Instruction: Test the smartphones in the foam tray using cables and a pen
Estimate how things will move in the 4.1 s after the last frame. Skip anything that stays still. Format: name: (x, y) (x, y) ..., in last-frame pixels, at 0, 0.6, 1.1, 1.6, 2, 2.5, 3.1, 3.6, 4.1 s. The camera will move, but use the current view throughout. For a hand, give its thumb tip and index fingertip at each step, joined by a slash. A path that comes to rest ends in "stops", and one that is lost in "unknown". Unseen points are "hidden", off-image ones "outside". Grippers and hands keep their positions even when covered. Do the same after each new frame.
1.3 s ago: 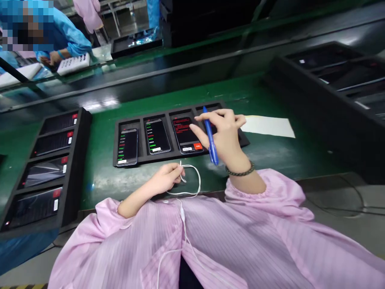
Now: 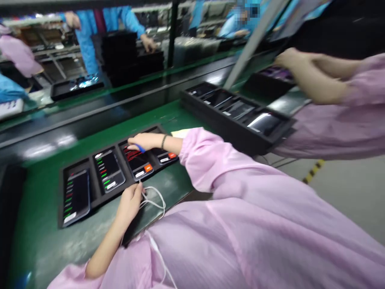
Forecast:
blue pen: (139, 147) (135, 149) (136, 153) (139, 153) (160, 248) (161, 229) (142, 230) (138, 215) (137, 204)
white earphone cable: (156, 210) (158, 207) (158, 208) (157, 208) (145, 205) (133, 266) (112, 251) (109, 228) (109, 217)
left hand: (145, 180)/(144, 194) (150, 186)/(144, 199) (145, 179)/(145, 193) (145, 178)/(145, 192) (117, 200)/(128, 208) outside (12, 263)/(60, 265) (35, 210)/(56, 222) (91, 224)/(99, 221)
right hand: (129, 148)/(133, 148) (125, 150)/(131, 150) (126, 153)/(131, 152) (128, 153)/(133, 153) (147, 288)/outside (139, 272)/(139, 272) (115, 245)/(110, 251) (110, 225)/(106, 228) (113, 215)/(110, 217)

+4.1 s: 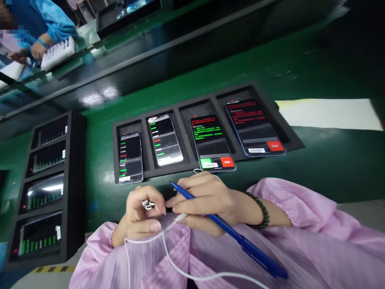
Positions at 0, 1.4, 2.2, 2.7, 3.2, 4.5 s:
blue pen: (224, 225) (194, 207) (252, 156) (258, 177) (284, 170) (252, 160)
white earphone cable: (176, 221) (190, 233) (203, 215) (210, 212) (213, 208) (216, 207)
left hand: (158, 230)/(160, 213) (183, 204)/(166, 190) (190, 195)/(186, 195) (212, 193)/(206, 191) (217, 191)/(211, 192) (213, 185)/(209, 191)
right hand: (180, 219)/(175, 217) (163, 197)/(171, 191) (226, 142)/(212, 147) (225, 158)/(208, 166) (239, 144)/(225, 152) (225, 145)/(216, 145)

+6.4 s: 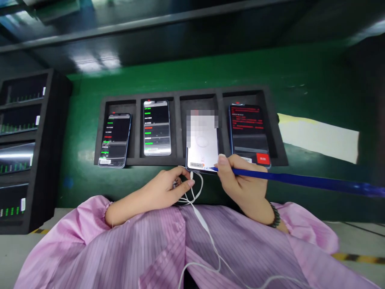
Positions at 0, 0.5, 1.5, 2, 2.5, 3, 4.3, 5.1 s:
blue pen: (295, 179) (294, 180) (230, 184) (266, 207) (250, 192) (234, 176) (252, 197) (229, 182)
left hand: (194, 182)/(190, 184) (194, 184)/(190, 184) (195, 185)/(190, 186) (195, 184)/(190, 186) (194, 186)/(191, 186) (194, 187)/(190, 186) (190, 180)/(189, 183) (188, 171)/(183, 180)
right hand: (218, 157)/(224, 178) (220, 159)/(225, 178) (204, 158)/(201, 156) (224, 158)/(218, 171) (222, 160)/(214, 161) (207, 157)/(208, 149) (222, 157)/(220, 162) (198, 167)/(202, 161)

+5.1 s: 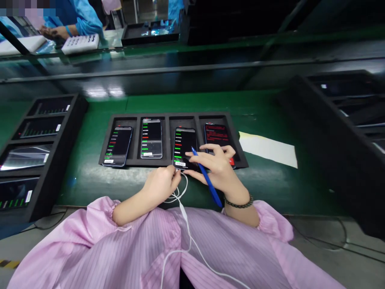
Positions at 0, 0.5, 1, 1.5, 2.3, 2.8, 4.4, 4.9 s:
blue pen: (206, 177) (264, 127) (239, 133) (242, 138) (248, 141) (290, 160) (265, 167) (275, 172)
white earphone cable: (179, 198) (191, 207) (197, 205) (204, 204) (201, 203) (204, 213) hidden hidden
black smartphone: (185, 149) (186, 138) stops
black smartphone: (218, 140) (218, 140) (218, 144) (221, 148) (222, 152) (220, 148) stops
left hand: (176, 171)/(173, 179) (214, 178)/(214, 187) (212, 171)/(215, 178) (220, 176)/(216, 179) (222, 176)/(215, 176) (181, 248)/(196, 250) unknown
right hand: (183, 166)/(187, 161) (244, 112)/(232, 119) (225, 120)/(216, 124) (225, 124)/(220, 128) (227, 127)/(222, 133) (288, 133)/(266, 134) (262, 145)/(243, 143) (279, 148)/(255, 147)

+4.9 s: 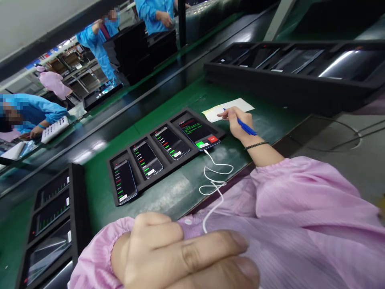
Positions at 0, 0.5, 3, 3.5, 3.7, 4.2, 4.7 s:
blue pen: (243, 125) (252, 121) (235, 132) (247, 124) (244, 125) (247, 120) (248, 120)
right hand: (229, 110)/(219, 119) (232, 108)/(221, 121) (215, 124)/(203, 132) (218, 117)/(214, 125) (213, 127)/(218, 126) (212, 134)/(227, 140) (213, 135)/(227, 140)

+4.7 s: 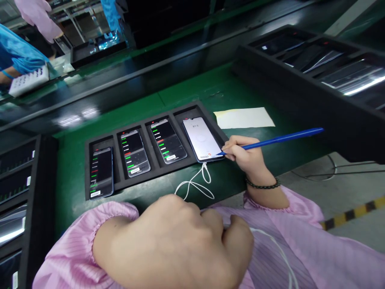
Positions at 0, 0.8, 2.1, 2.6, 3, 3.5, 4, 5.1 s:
blue pen: (271, 142) (260, 155) hidden hidden hidden (26, 223) (27, 212) (6, 219)
white earphone cable: (196, 186) (194, 186) hidden (71, 287) stops
left hand: (218, 228)/(223, 225) (217, 232)/(215, 242) unknown
right hand: (218, 146)/(232, 157) (236, 136)/(216, 142) unknown

